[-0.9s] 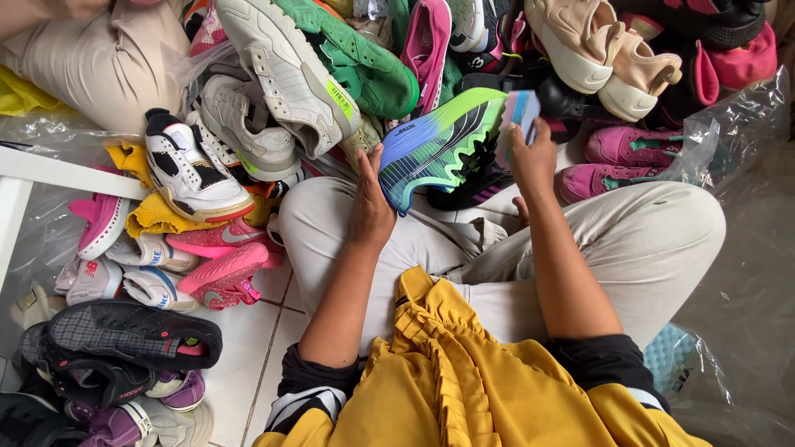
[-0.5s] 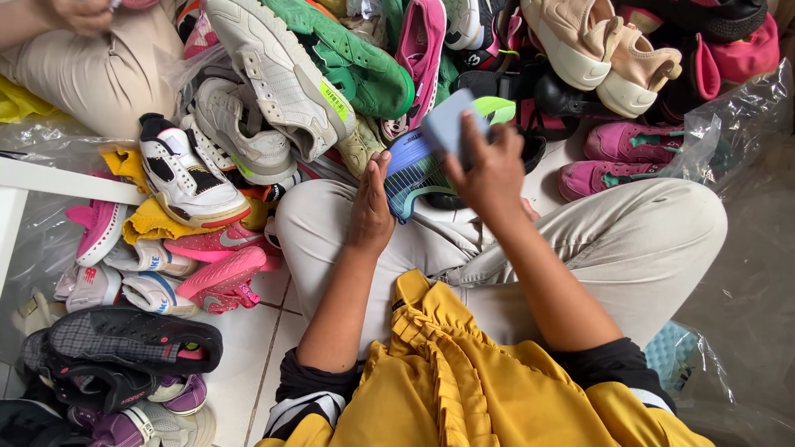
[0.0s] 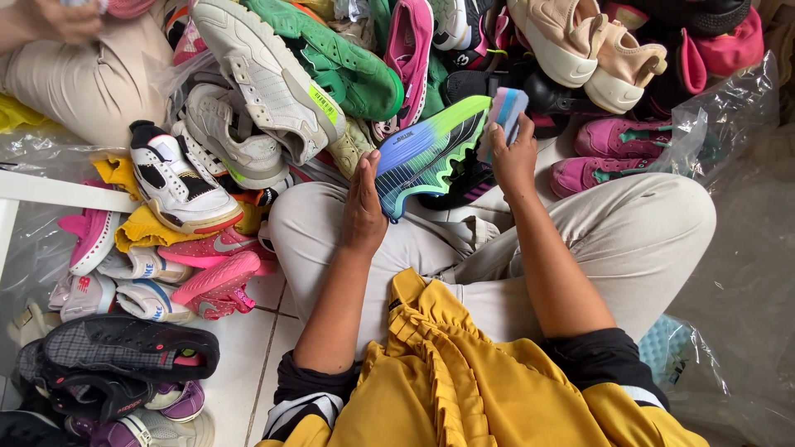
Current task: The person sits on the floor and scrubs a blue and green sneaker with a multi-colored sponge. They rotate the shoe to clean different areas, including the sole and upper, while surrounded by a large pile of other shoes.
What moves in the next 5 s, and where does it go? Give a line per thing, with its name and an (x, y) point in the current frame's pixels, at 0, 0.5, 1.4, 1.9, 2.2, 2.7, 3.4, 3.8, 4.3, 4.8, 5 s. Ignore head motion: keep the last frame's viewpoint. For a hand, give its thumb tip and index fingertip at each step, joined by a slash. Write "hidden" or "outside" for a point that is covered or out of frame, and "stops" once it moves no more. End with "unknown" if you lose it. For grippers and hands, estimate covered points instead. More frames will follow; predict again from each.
blue and green sneaker: (430, 150) (424, 153) (425, 142) (430, 132) (439, 147) (439, 162) (443, 159) (446, 148) (438, 161) (432, 151) (428, 147)
multi-colored sponge: (503, 122) (427, 142) (492, 139) (531, 113) (535, 123) (451, 158) (518, 107) (410, 179) (487, 117) (514, 108) (514, 106)
left hand: (370, 184)/(367, 159) (371, 185)/(361, 156) (371, 180)/(362, 150) (412, 182)/(388, 150) (373, 160)/(384, 178) (388, 174)/(390, 189) (382, 175)/(389, 192) (372, 172)/(384, 192) (379, 171)/(384, 187) (375, 173)/(384, 182) (397, 185)/(397, 183)
right hand: (496, 125)/(520, 115) (428, 171)/(443, 133) (486, 135)/(507, 132) (531, 106)/(539, 102) (517, 150)/(554, 113) (450, 185)/(464, 147) (511, 123)/(534, 96) (415, 208)/(414, 166) (483, 141)/(499, 108) (506, 113)/(535, 93) (503, 112)/(535, 91)

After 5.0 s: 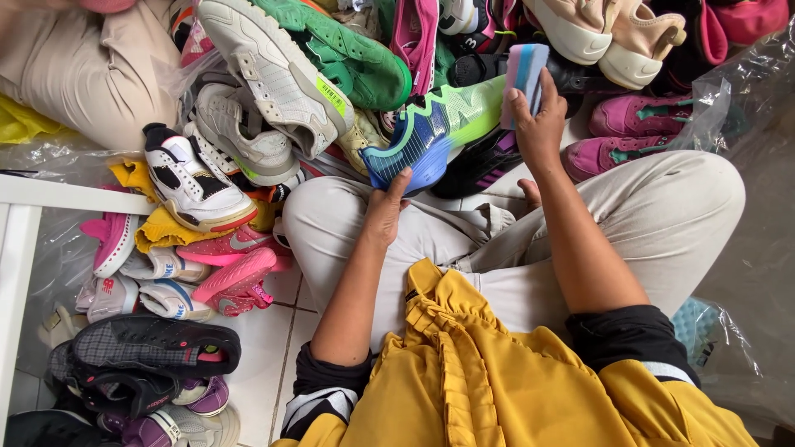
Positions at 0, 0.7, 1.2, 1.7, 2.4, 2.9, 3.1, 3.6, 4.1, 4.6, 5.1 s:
blue and green sneaker: (437, 132) (430, 130) (433, 129) (430, 124) (450, 119) (436, 113) (432, 126) (433, 141) (427, 142) (442, 142) (451, 157)
multi-colored sponge: (524, 84) (472, 126) (524, 89) (478, 116) (587, 77) (427, 149) (435, 139) (491, 104) (458, 130) (516, 102) (547, 92)
left hand: (408, 171)/(407, 170) (394, 156)/(398, 168) (396, 163)/(400, 163) (394, 175)/(389, 168) (372, 172)/(395, 162) (414, 169)/(400, 162) (425, 179)/(400, 160) (429, 185)/(398, 165) (424, 181)/(397, 164) (433, 191)/(401, 162) (426, 199)/(451, 192)
right hand: (513, 91)/(546, 68) (476, 155)/(473, 111) (515, 119)/(535, 73) (484, 147)/(482, 97) (594, 92)/(587, 52) (431, 185)/(439, 135) (438, 168)/(441, 128) (486, 134)/(513, 88) (468, 160)/(466, 113) (508, 123)/(534, 92) (544, 96)/(565, 73)

